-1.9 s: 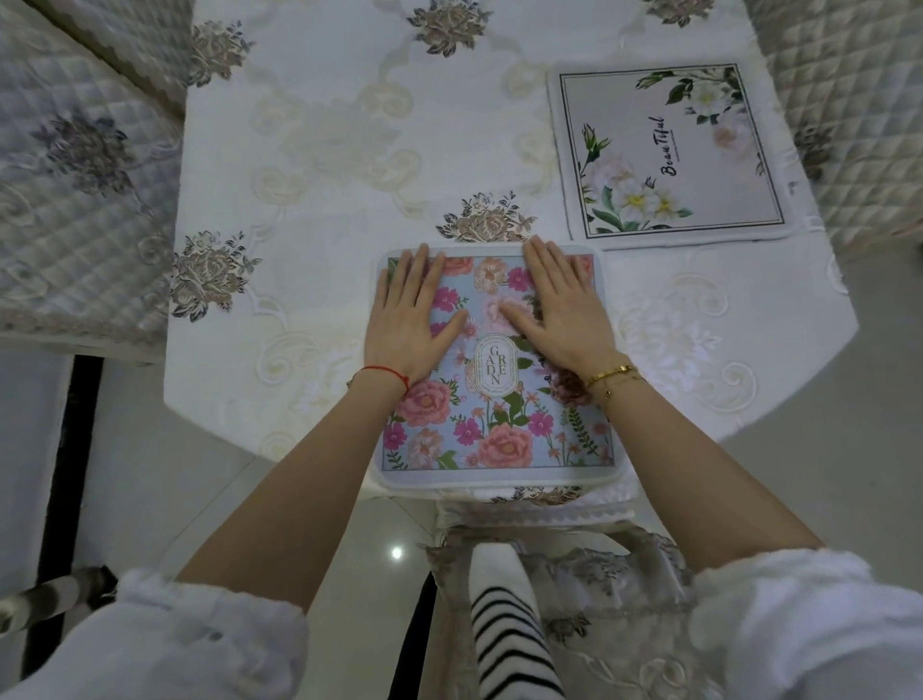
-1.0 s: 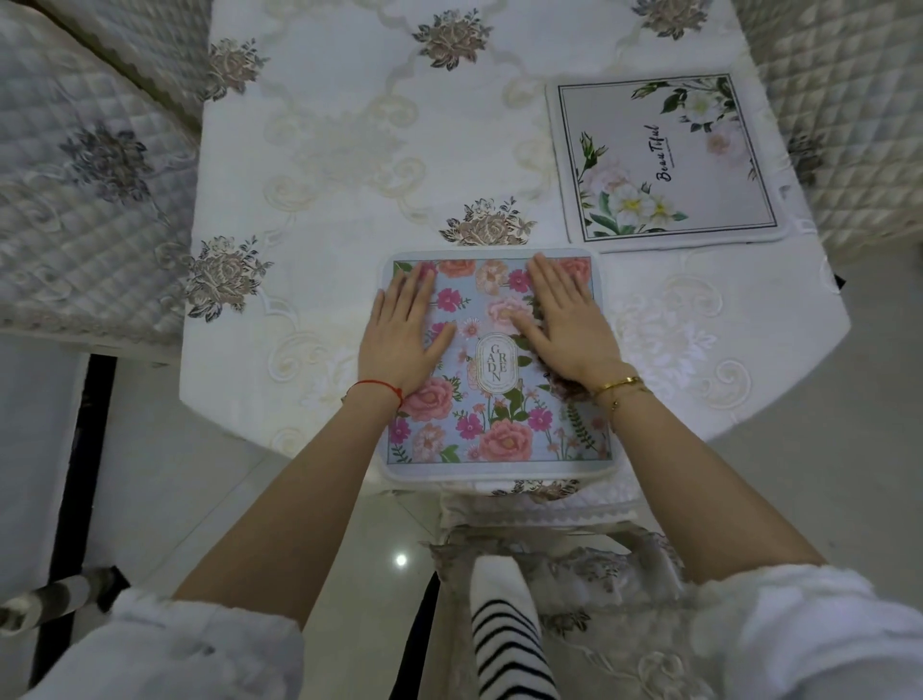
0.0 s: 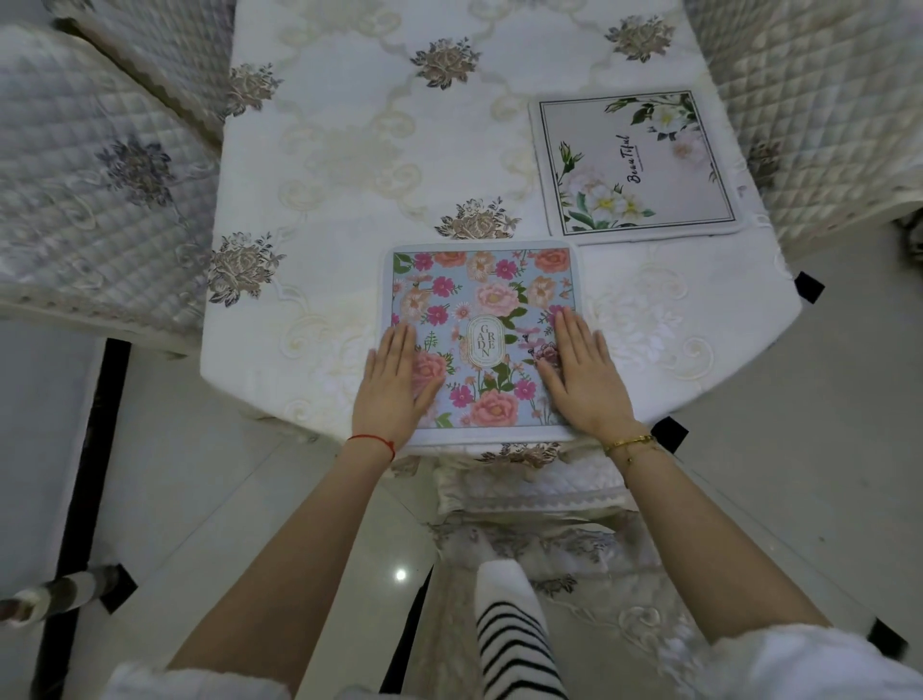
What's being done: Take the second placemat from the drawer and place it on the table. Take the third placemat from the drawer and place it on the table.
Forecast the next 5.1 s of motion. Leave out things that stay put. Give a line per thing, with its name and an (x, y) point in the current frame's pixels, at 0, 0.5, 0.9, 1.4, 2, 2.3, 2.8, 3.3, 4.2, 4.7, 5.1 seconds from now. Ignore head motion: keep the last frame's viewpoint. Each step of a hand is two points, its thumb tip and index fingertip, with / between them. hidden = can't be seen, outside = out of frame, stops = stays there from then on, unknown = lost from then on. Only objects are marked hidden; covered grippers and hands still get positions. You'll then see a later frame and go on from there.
left hand: (440, 377)/(407, 329) (465, 423)/(431, 372) (421, 438)/(403, 397) (466, 554)/(457, 512) outside outside outside outside outside outside outside
right hand: (541, 359)/(562, 314) (500, 416)/(525, 365) (571, 425)/(581, 385) (718, 546)/(716, 505) outside outside outside outside outside outside outside

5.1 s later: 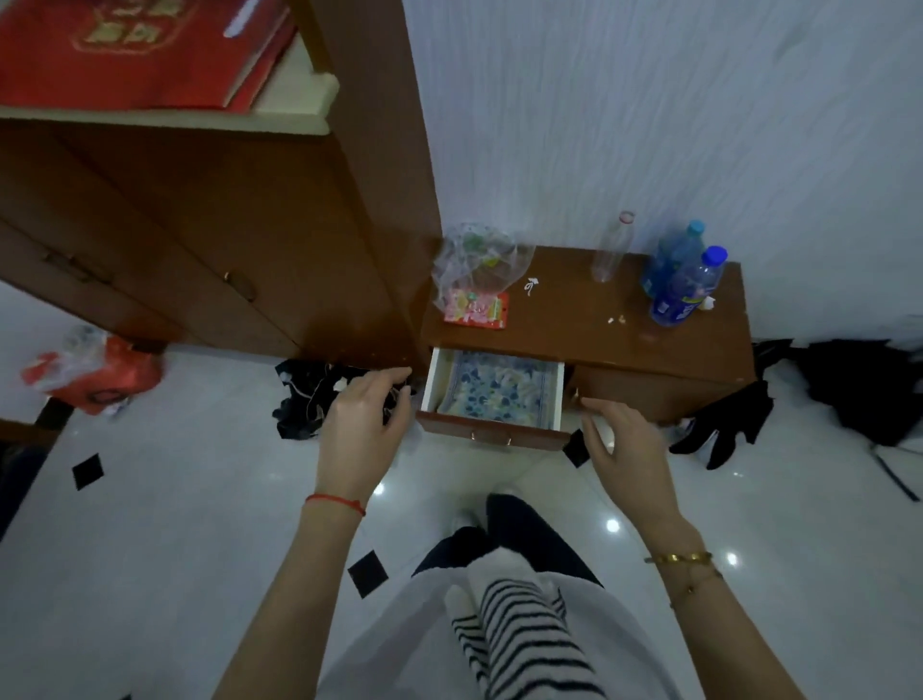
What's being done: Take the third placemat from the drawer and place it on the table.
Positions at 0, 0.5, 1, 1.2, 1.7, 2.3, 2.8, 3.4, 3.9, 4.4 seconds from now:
blue placemat with white lilies and lettered border: (498, 388) (498, 388) (498, 388) (493, 390) (492, 391) (482, 388) (491, 402) (500, 353) (534, 350) (674, 445)
left hand: (401, 391)/(404, 372) (448, 361)/(449, 353) (455, 381)/(451, 378) (457, 388)/(448, 388) (456, 395)/(444, 398) (436, 401)/(433, 389) (432, 416)/(433, 398) (418, 375)/(423, 360) (429, 364)/(436, 346) (544, 408)/(560, 393)
right hand: (587, 424)/(584, 404) (561, 381)/(561, 375) (527, 391)/(529, 391) (527, 401)/(531, 401) (529, 405)/(532, 403) (530, 416)/(531, 420) (541, 433)/(545, 433) (564, 401)/(573, 394) (607, 426)/(621, 417) (745, 577)/(770, 572)

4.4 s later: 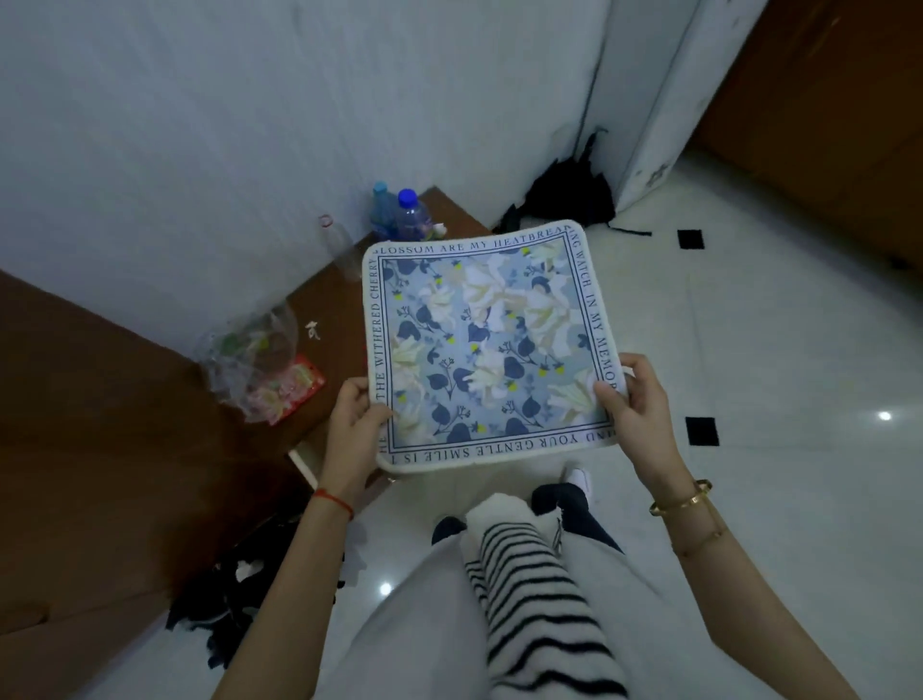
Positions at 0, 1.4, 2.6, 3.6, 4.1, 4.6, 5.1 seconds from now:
blue placemat with white lilies and lettered border: (489, 348) outside outside hidden hidden hidden hidden
left hand: (389, 414)/(387, 393) outside outside unknown
right hand: (597, 383)/(603, 366) outside outside unknown

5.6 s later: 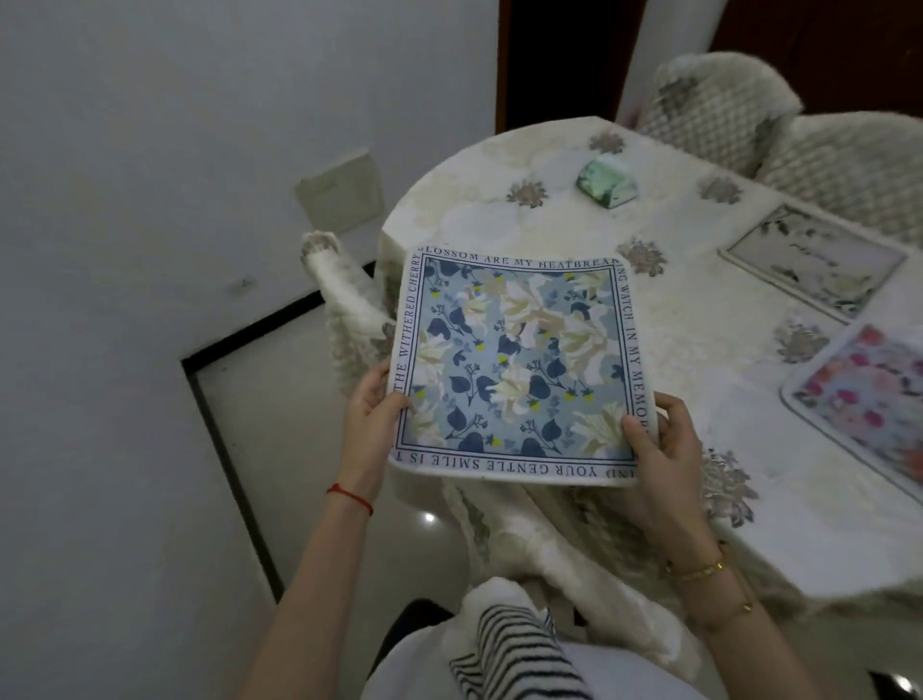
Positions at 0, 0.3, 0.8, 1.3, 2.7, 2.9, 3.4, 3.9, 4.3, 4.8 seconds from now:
blue placemat with white lilies and lettered border: (519, 362) (564, 317) (631, 313) (651, 348) (649, 361) stops
left hand: (408, 402)/(410, 364) (462, 320)/(475, 295) (550, 288)/(567, 271) (579, 316)/(595, 302) (581, 329)/(585, 307) (613, 314)/(625, 298) (667, 319)/(680, 305) (658, 312)/(665, 286) (649, 328)/(658, 303) (617, 354)/(633, 330)
right hand: (627, 414)/(634, 403) (646, 379)/(657, 373) (678, 370)/(693, 370) (690, 402)/(703, 401) (702, 391)/(723, 389) (690, 349)/(712, 340) (676, 328)/(700, 316) (707, 345)/(747, 339) (691, 354)/(724, 344) (658, 379)/(688, 366)

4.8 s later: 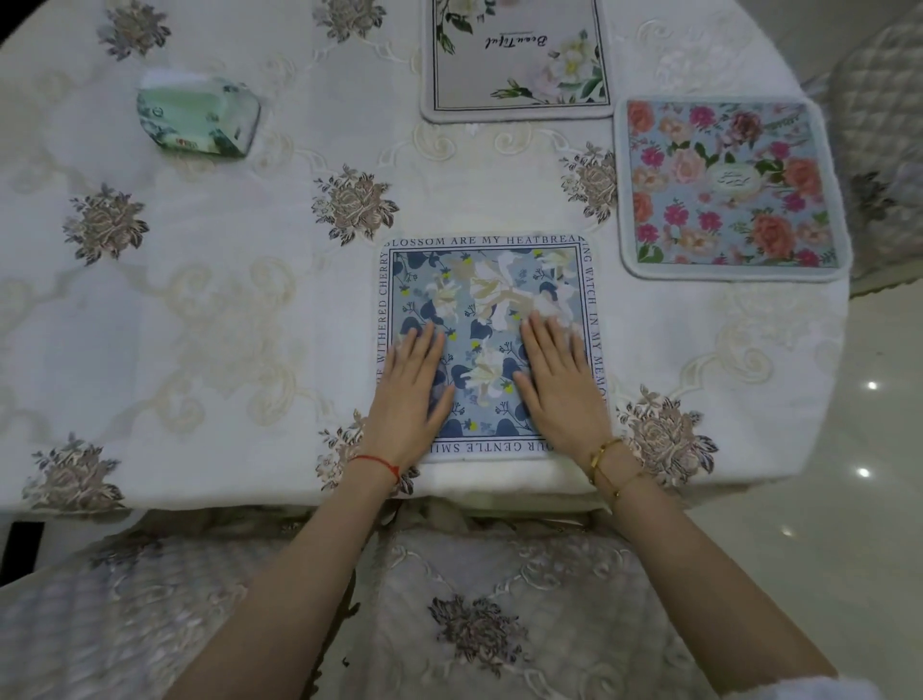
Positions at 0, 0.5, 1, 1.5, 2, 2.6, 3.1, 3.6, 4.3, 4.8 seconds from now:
left hand: (451, 382)/(439, 332) (455, 414)/(424, 361) (434, 445)/(404, 389) (448, 349)/(436, 302) (429, 337)/(408, 292) (442, 279)/(416, 234) (458, 319)/(446, 268) (429, 333)/(396, 281) (458, 393)/(430, 337) (472, 444)/(448, 383)
right hand: (517, 371)/(530, 322) (534, 409)/(557, 356) (563, 429)/(583, 379) (498, 347)/(511, 298) (533, 329)/(545, 285) (492, 290)/(508, 235) (489, 314)/(502, 260) (530, 319)/(549, 268) (527, 387)/(542, 332) (491, 433)/(511, 376)

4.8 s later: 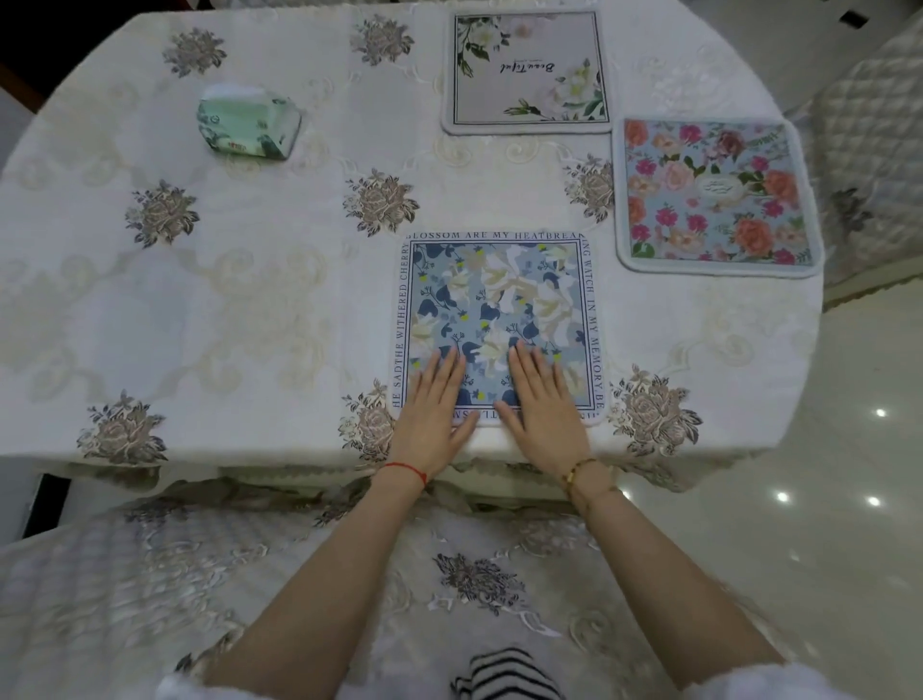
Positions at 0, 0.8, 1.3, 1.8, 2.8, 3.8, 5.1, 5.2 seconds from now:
left hand: (479, 411)/(459, 356) (470, 365)/(455, 315) (453, 324)/(438, 281) (471, 275)/(455, 232) (437, 324)/(410, 282) (473, 410)/(453, 357) (424, 392)/(402, 346) (423, 400)/(406, 355)
right hand: (496, 400)/(515, 351) (498, 359)/(514, 312) (521, 318)/(537, 275) (488, 282)/(511, 233) (553, 324)/(578, 280) (493, 400)/(515, 346) (561, 388)/(588, 340) (569, 391)/(594, 343)

